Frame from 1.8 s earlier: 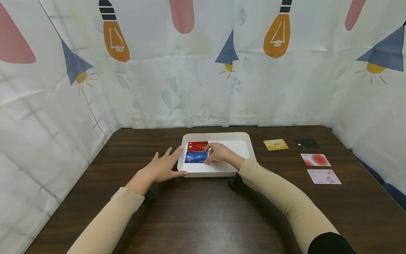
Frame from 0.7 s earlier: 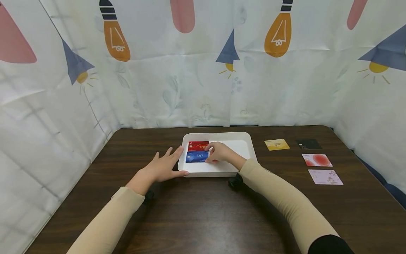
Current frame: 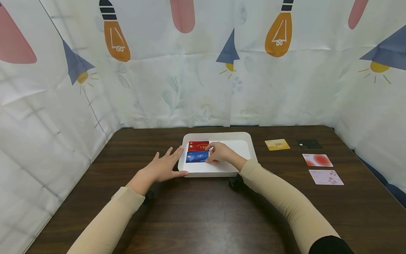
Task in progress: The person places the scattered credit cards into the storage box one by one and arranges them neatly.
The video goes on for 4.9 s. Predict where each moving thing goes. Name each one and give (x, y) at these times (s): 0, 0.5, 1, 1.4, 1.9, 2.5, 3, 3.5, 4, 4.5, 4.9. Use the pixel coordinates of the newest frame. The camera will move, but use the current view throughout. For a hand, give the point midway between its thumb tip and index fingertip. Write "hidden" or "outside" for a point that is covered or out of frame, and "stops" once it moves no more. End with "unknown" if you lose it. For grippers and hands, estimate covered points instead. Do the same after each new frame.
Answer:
right hand: (199, 157) (199, 157) (202, 153) (210, 147) (233, 138) (256, 135) (272, 137) (279, 142) (280, 143) stops

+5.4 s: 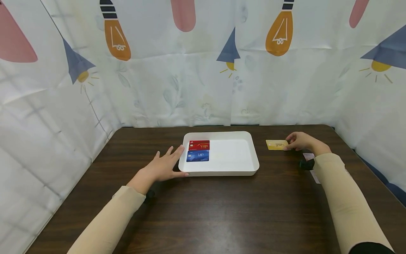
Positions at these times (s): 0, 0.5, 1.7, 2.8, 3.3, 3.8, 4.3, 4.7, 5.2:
gold card: (278, 145) (279, 144) (279, 139) (262, 137) (244, 143) (227, 147) (215, 151) (207, 154) (200, 162)
right hand: (282, 146) (284, 144) (287, 138) (271, 134) (251, 140) (234, 143) (221, 148) (212, 150) (204, 157)

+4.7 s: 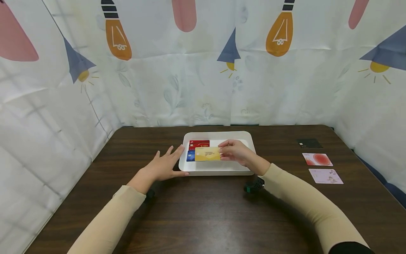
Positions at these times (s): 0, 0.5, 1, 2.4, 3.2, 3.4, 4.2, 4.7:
gold card: (208, 154) (200, 162) (197, 164) stops
right hand: (213, 149) (204, 157) (201, 160) (199, 165) stops

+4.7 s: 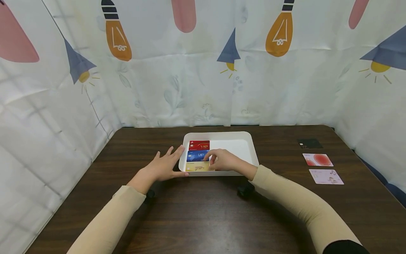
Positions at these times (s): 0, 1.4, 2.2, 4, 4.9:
right hand: (200, 166) (248, 145) (284, 135) (313, 142) (309, 145)

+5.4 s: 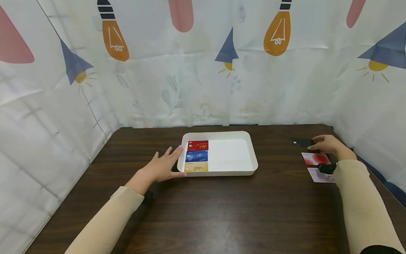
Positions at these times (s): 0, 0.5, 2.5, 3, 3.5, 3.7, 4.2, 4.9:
black card: (304, 143) (302, 142) hidden (302, 143) (299, 139) (298, 138) (288, 136) (267, 138)

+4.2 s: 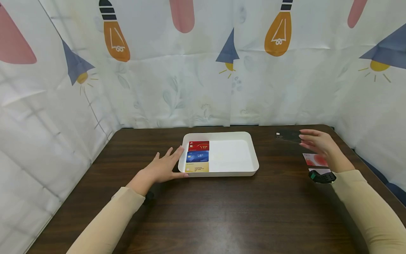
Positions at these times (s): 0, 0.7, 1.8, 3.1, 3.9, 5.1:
black card: (289, 136) (268, 139) (235, 144) (215, 144) (221, 143) (222, 145)
right hand: (296, 134) (274, 136) (241, 141) (220, 141) (224, 139) (223, 144)

